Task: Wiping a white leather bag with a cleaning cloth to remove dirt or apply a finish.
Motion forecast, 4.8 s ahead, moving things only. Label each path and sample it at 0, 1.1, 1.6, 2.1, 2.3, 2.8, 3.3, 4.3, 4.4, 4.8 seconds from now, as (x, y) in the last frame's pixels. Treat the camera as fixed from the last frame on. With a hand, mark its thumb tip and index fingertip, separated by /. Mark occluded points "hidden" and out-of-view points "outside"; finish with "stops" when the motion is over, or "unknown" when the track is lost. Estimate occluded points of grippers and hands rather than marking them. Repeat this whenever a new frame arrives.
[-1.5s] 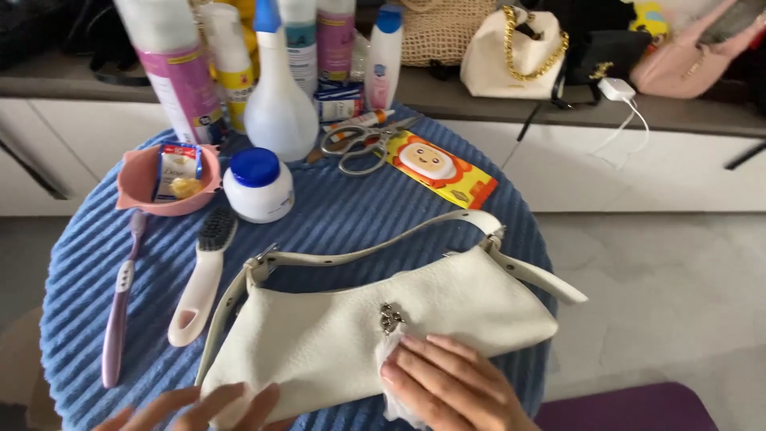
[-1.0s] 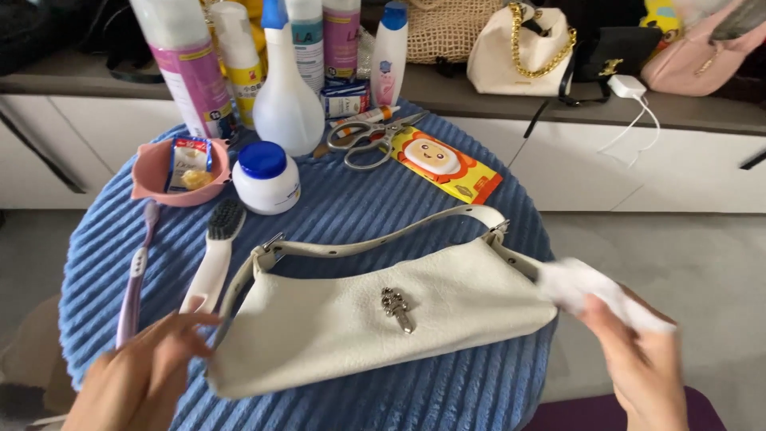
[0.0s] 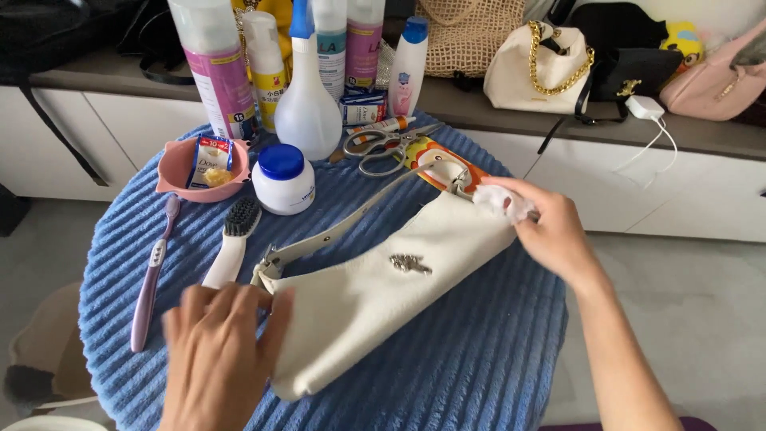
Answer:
white leather shoulder bag: (385, 281) (382, 286) (377, 285) (384, 288) (384, 288) (385, 285) (381, 277) (389, 270) (388, 254) (383, 257)
white cleaning wipe: (503, 204) (475, 230) (471, 227) (420, 296) (436, 282) (431, 277) (321, 353) (529, 229) (563, 211) (609, 161)
left hand: (295, 308)/(263, 317) (295, 325)/(287, 320) (294, 327)/(287, 324) (293, 326)/(286, 322) (295, 325)/(290, 325) (291, 325)/(289, 328) (287, 323)/(286, 323) (298, 371)/(268, 319) (292, 360)/(249, 287) (195, 303)/(211, 237)
right hand: (512, 213)/(484, 183) (441, 281)/(424, 260) (446, 276)/(427, 231) (439, 310)/(409, 291) (465, 294)/(438, 269) (441, 301)/(424, 295) (354, 349)/(321, 351) (524, 231)/(525, 221) (536, 223)/(549, 202) (596, 179)/(613, 140)

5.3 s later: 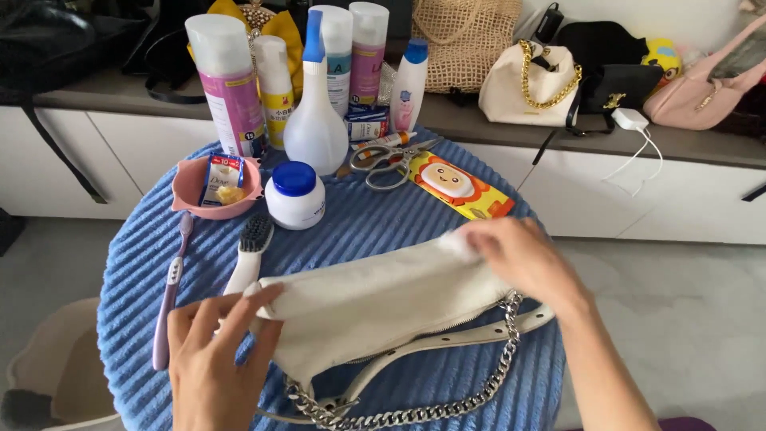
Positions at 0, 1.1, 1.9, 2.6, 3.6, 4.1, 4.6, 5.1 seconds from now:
white leather shoulder bag: (385, 302) (394, 301) (387, 292) (394, 287) (397, 275) (397, 257) (393, 264) (393, 266)
white cleaning wipe: (461, 243) (288, 287) (349, 346) (389, 325) (406, 246) (357, 261) (334, 306) (363, 302)
left hand: (276, 320)/(274, 287) (267, 309)/(252, 318) (264, 302)/(256, 293) (314, 383)/(267, 291) (313, 346)/(284, 245) (319, 339)/(288, 241) (314, 335)/(300, 254) (312, 336)/(299, 254)
right hand: (474, 245)/(454, 249) (319, 283)/(291, 270) (387, 343)/(351, 338) (408, 343)/(374, 327) (434, 266)/(416, 257) (388, 269)/(358, 261) (375, 315)/(340, 318) (385, 323)/(351, 308)

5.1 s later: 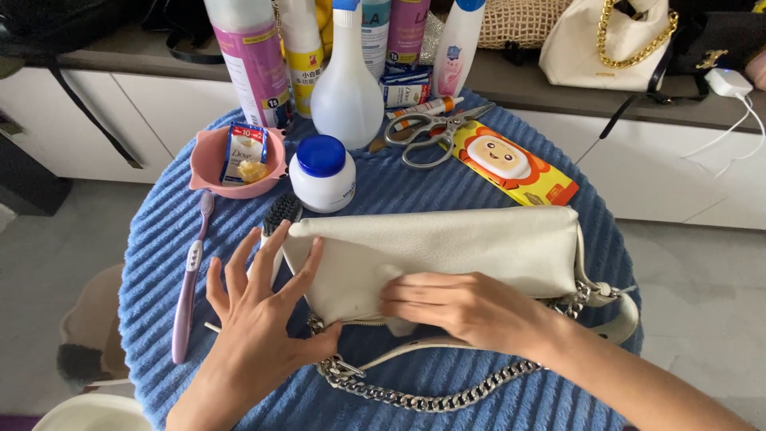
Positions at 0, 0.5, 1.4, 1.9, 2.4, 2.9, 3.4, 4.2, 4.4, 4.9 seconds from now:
white leather shoulder bag: (431, 261) (430, 259) (431, 260) (428, 255) (415, 267) (424, 261) (444, 282) stops
white cleaning wipe: (395, 302) (422, 295) (442, 284) (354, 264) (601, 230) (463, 292) (452, 250) (424, 215) (409, 244) (444, 221)
left hand: (338, 332)/(324, 244) (339, 333)/(325, 245) (336, 336)/(325, 247) (329, 342)/(321, 249) (317, 335)/(313, 243) (319, 336)/(315, 246) (459, 322)/(470, 238) (376, 185)/(403, 214) (371, 192)/(413, 230) (426, 246)/(437, 214)
right hand: (418, 326)/(381, 309) (446, 307)/(408, 298) (482, 305)/(443, 306) (408, 278)/(385, 268) (643, 256)/(578, 240) (494, 301)/(446, 302) (478, 253)/(467, 233) (496, 174)/(442, 178) (441, 220)/(424, 193) (508, 178)/(500, 180)

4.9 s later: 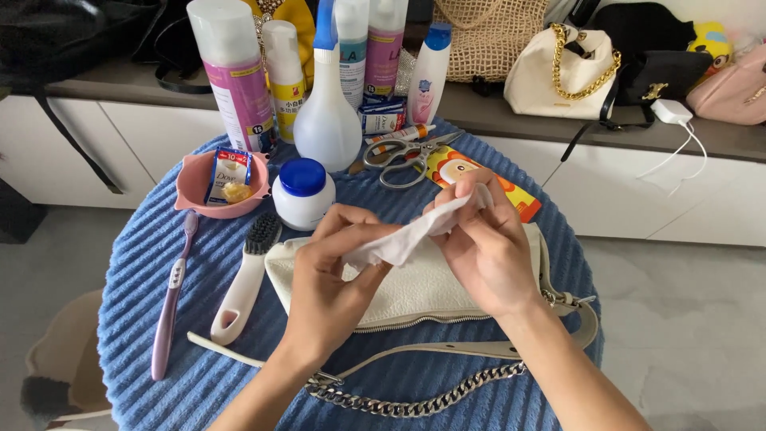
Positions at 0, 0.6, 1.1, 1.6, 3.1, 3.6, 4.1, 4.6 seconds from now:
white leather shoulder bag: (413, 285) (413, 285) (413, 285) (413, 285) (412, 279) (412, 280) (405, 270) (412, 272)
white cleaning wipe: (413, 233) (422, 253) (405, 237) (330, 245) (267, 283) (316, 289) (469, 268) (534, 230)
left hand: (397, 256)/(406, 226) (426, 286)/(428, 239) (401, 258)/(394, 234) (326, 308)/(352, 268) (292, 311)/(298, 286) (316, 314)/(328, 316) (459, 291)/(481, 282) (513, 235)/(533, 227)
right hand: (468, 194)/(461, 196) (459, 190)/(450, 187) (442, 192)/(432, 196) (448, 189)/(431, 191) (515, 194)/(506, 174) (518, 231)/(508, 210) (564, 220)/(553, 205) (594, 214)/(601, 190)

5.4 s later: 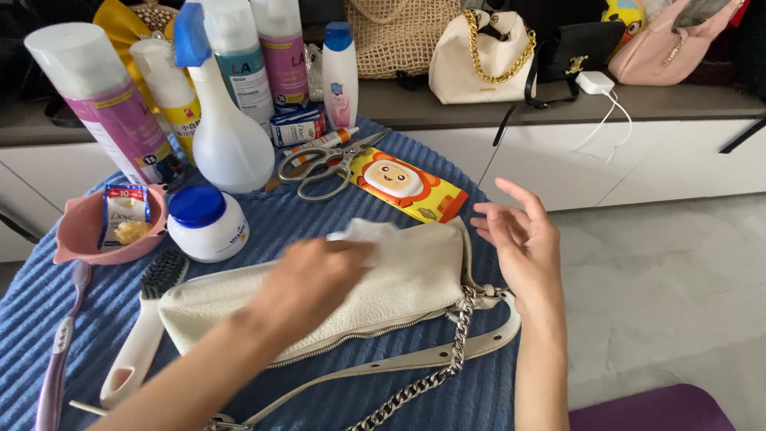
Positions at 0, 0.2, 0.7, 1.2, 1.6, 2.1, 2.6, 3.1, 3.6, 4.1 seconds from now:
white leather shoulder bag: (329, 293) (317, 293) (317, 302) (318, 298) (316, 292) (313, 302) (318, 304) (286, 389) (289, 374) (309, 328)
white cleaning wipe: (369, 239) (437, 222) (450, 263) (439, 290) (328, 325) (168, 381) outside outside outside outside
left hand: (355, 263)/(367, 260) (415, 244)/(426, 240) (407, 304)/(455, 281) (366, 342)/(437, 312) (277, 364)/(308, 368) (109, 383)/(159, 349) outside outside outside outside
right hand: (489, 208)/(497, 181) (495, 207)/(499, 179) (490, 205)/(501, 177) (485, 205)/(492, 177) (478, 211)/(480, 187) (401, 420)/(380, 368) (410, 409)/(389, 381) (353, 248)/(343, 45) (308, 208)/(291, 200) (314, 264)/(314, 247)

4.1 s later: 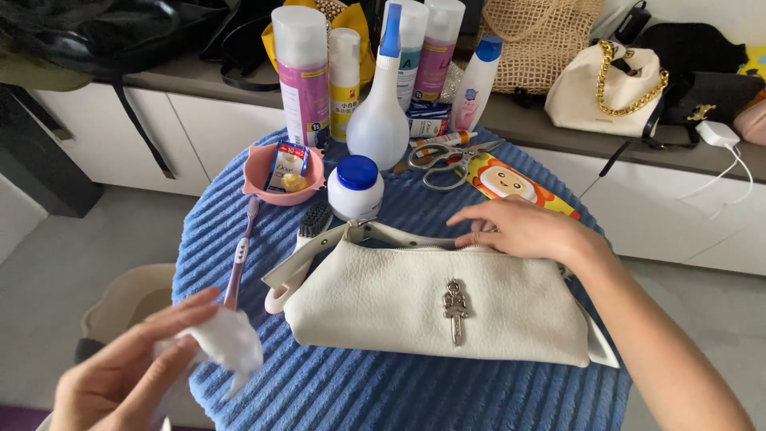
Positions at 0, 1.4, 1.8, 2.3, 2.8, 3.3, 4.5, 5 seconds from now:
white leather shoulder bag: (440, 299) (478, 330) (472, 329) (468, 336) (468, 335) (466, 337) (471, 333) (475, 334)
white cleaning wipe: (221, 345) (423, 201) (349, 251) (335, 268) (315, 293) (333, 273) (315, 301) (309, 308)
left hand: (193, 346)/(223, 315) (346, 307)/(327, 263) (293, 321)/(284, 302) (279, 325)/(278, 317) (277, 326)/(276, 320) (280, 332)/(279, 326) (293, 334)/(293, 326) (291, 336)/(295, 332)
right hand: (456, 246)/(447, 232) (431, 197)/(427, 187) (356, 250)/(351, 243) (356, 275)/(322, 272) (331, 291)/(335, 299) (350, 276)/(360, 287) (326, 313)/(311, 310) (294, 321)/(300, 326)

